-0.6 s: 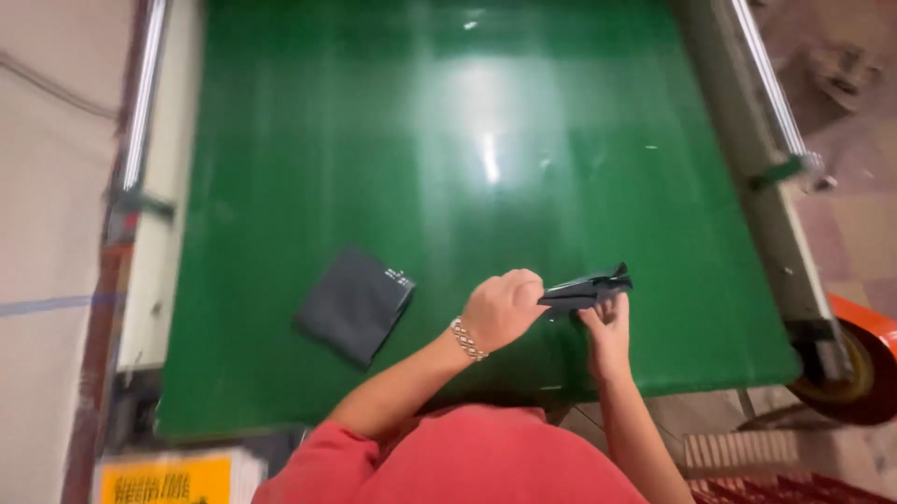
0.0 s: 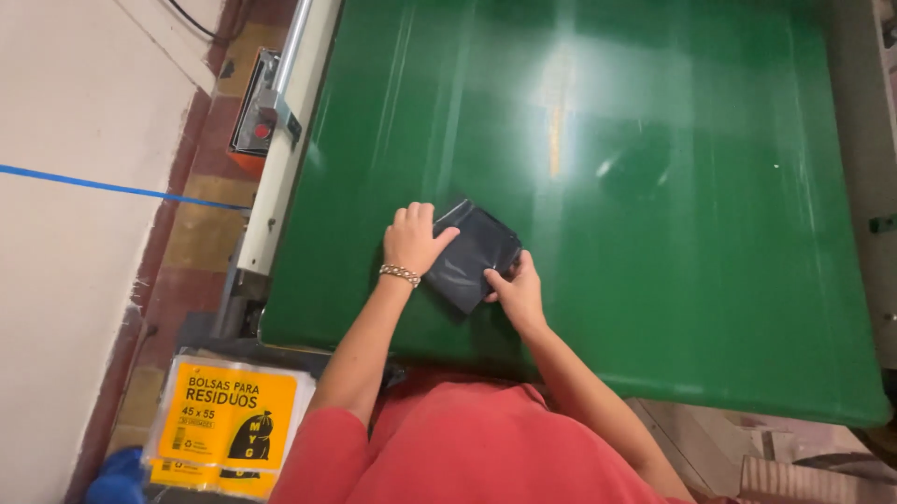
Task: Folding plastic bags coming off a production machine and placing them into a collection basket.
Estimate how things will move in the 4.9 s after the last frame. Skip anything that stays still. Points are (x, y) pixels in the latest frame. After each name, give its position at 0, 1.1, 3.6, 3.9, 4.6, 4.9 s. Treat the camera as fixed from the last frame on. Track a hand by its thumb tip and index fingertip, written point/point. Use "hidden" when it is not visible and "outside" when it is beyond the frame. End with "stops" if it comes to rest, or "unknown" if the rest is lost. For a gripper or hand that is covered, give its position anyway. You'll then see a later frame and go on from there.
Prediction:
folded black plastic bag: (472, 256) (491, 295) outside outside outside outside
left hand: (455, 234)/(429, 218) (300, 158)/(261, 132) unknown
right hand: (487, 270)/(503, 258) (505, 284)/(511, 281) outside outside outside (854, 502)/(725, 396)

